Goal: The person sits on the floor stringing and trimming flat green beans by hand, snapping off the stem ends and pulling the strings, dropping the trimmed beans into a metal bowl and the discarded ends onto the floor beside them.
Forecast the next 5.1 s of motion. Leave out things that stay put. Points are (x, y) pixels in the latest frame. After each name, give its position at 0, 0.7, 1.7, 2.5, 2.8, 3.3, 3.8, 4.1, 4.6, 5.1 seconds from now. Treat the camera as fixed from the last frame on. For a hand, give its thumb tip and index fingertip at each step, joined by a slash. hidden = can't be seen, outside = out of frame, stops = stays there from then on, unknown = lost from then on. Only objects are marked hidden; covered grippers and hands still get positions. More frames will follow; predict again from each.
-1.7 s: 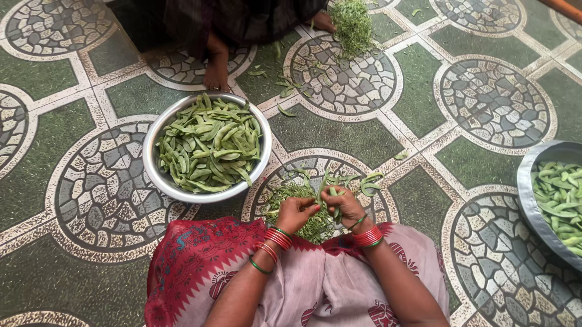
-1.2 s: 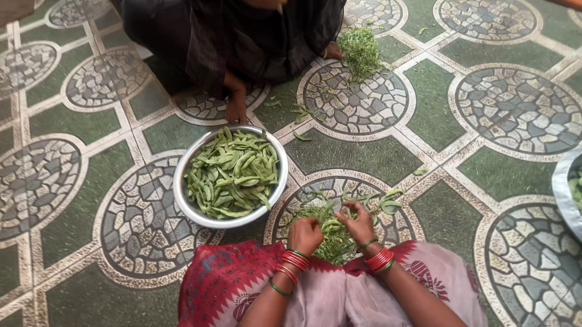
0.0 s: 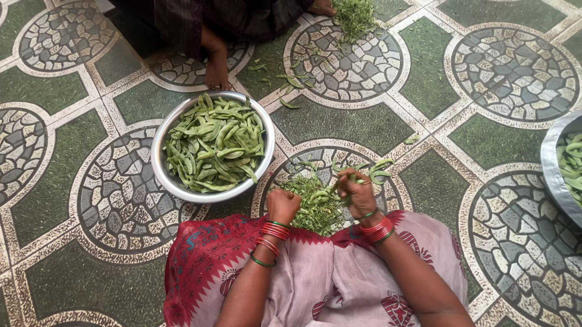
handful of flat green beans: (346, 186) (342, 182) (357, 186) (335, 190) (355, 180) (341, 186) (342, 184) (328, 193) (332, 191) (366, 177)
left hand: (297, 198)/(296, 201) (317, 203)/(316, 203) (284, 199)/(283, 196) (316, 200)/(315, 193) (303, 203)/(296, 199) (321, 199)/(319, 196) (317, 196)/(317, 197) (314, 198)/(313, 201) (316, 193)/(319, 202) (302, 205)/(298, 186)
right hand: (342, 178)/(341, 176) (329, 184)/(330, 174) (348, 169)/(349, 171) (326, 196)/(331, 194) (342, 186)/(345, 184) (333, 190)/(335, 185) (334, 190)/(335, 185) (323, 196)/(321, 190) (322, 197)/(322, 191) (358, 168)/(360, 163)

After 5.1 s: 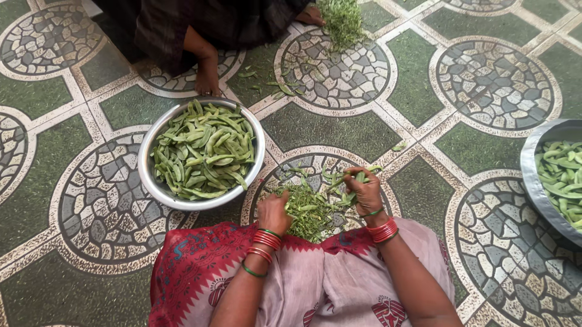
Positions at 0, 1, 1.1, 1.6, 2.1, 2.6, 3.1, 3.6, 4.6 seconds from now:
handful of flat green beans: (355, 185) (317, 203) (335, 196) hidden hidden hidden hidden hidden hidden
handful of flat green beans: hidden hidden hidden hidden (309, 209) (342, 180) (342, 181) (331, 196) (312, 197)
left hand: (292, 213)/(288, 194) (303, 202)/(304, 203) (304, 202)/(303, 200) (278, 199)/(272, 182) (275, 200)/(273, 199) (284, 204)/(277, 204) (294, 206)/(288, 202) (318, 205)/(318, 210) (303, 205)/(302, 205)
right hand: (347, 176)/(349, 171) (312, 200)/(312, 198) (328, 193)/(326, 187) (356, 169)/(356, 167) (302, 213)/(305, 203) (330, 179)/(341, 172) (325, 169)/(327, 166) (321, 187)/(320, 184) (316, 200)/(309, 199)

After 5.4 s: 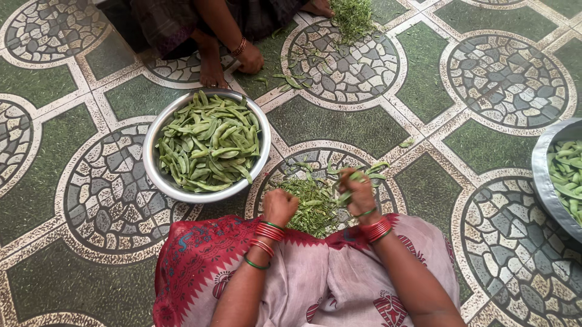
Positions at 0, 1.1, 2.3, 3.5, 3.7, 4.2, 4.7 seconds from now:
handful of flat green beans: (351, 183) (318, 196) (383, 168) (322, 199) (324, 200) (333, 191) (353, 184)
left hand: (291, 198)/(291, 200) (307, 210)/(303, 212) (316, 224)/(312, 218) (312, 199)/(311, 200) (315, 206)/(312, 205) (308, 190)/(312, 192) (326, 199)/(319, 177)
right hand: (342, 177)/(341, 174) (320, 201)/(314, 202) (377, 169)/(377, 158) (322, 201)/(318, 197) (322, 202)/(318, 199) (326, 184)/(324, 180) (350, 172)/(347, 169)

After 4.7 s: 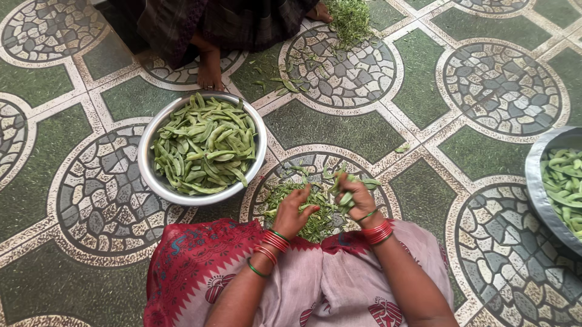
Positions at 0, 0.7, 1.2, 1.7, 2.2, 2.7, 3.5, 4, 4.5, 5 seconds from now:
handful of flat green beans: (345, 192) (314, 203) (387, 179) hidden hidden hidden hidden hidden hidden hidden
handful of flat green beans: hidden hidden hidden (347, 200) (349, 196) (318, 203) (319, 201) (316, 205) (341, 195) (319, 197)
left hand: (317, 207)/(310, 184) (300, 211)/(306, 209) (283, 210)/(283, 211) (286, 209)/(291, 204) (314, 208)/(313, 201) (309, 207)/(306, 206) (302, 199)/(306, 204) (300, 199)/(302, 206) (306, 205)/(298, 188) (296, 209)/(301, 205)
right hand: (342, 179)/(339, 176) (311, 203)/(309, 202) (401, 154)/(392, 156) (337, 199)/(350, 196) (334, 193)/(334, 193) (316, 207)/(316, 201) (307, 207)/(308, 200) (302, 206)/(304, 200) (334, 184)/(333, 183) (311, 198)/(310, 181)

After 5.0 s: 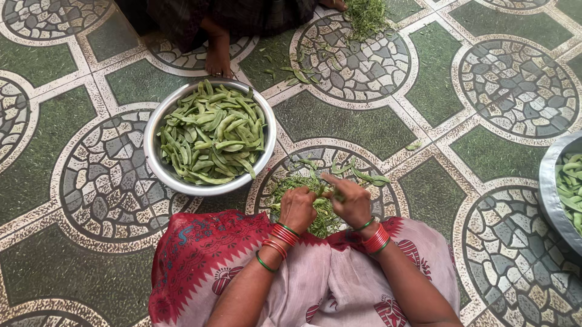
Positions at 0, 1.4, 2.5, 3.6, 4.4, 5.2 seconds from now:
handful of flat green beans: (333, 193) (339, 189) (335, 187) (366, 177) (361, 190) (343, 194)
left hand: (309, 204)/(314, 200) (297, 196)/(293, 195) (311, 195)/(311, 185) (318, 216)/(316, 212) (318, 217)/(315, 213) (319, 204)/(321, 202)
right hand: (325, 194)/(325, 177) (329, 196)/(333, 187) (323, 192)/(324, 190) (361, 178)/(367, 167) (354, 196)/(358, 189) (333, 205)/(333, 197)

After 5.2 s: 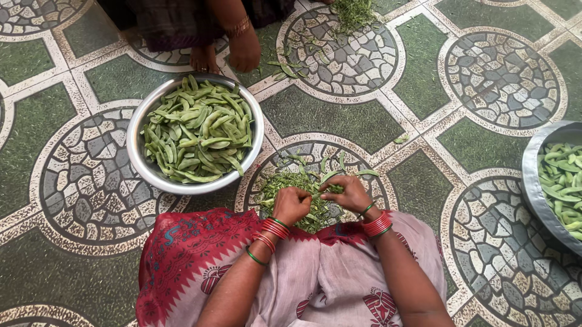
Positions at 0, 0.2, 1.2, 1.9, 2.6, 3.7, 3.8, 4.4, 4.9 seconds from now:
handful of flat green beans: (331, 187) (323, 192) (319, 188) (367, 173) hidden hidden hidden hidden hidden
handful of flat green beans: hidden hidden hidden hidden (336, 174) (316, 194) (313, 195) (318, 194) (347, 181)
left hand: (308, 199)/(310, 196) (310, 198)/(311, 194) (299, 198)/(301, 195) (300, 208)/(301, 210) (306, 206)/(298, 206) (302, 195)/(301, 196) (302, 192)/(301, 192) (308, 198)/(307, 194) (289, 192)/(293, 185)
right hand: (321, 199)/(322, 191) (314, 200)/(317, 193) (316, 188)/(310, 182) (369, 149)/(361, 156) (335, 178)/(333, 171) (317, 200)/(313, 193) (312, 202)/(310, 193) (313, 196)/(311, 192) (343, 166)/(342, 165)

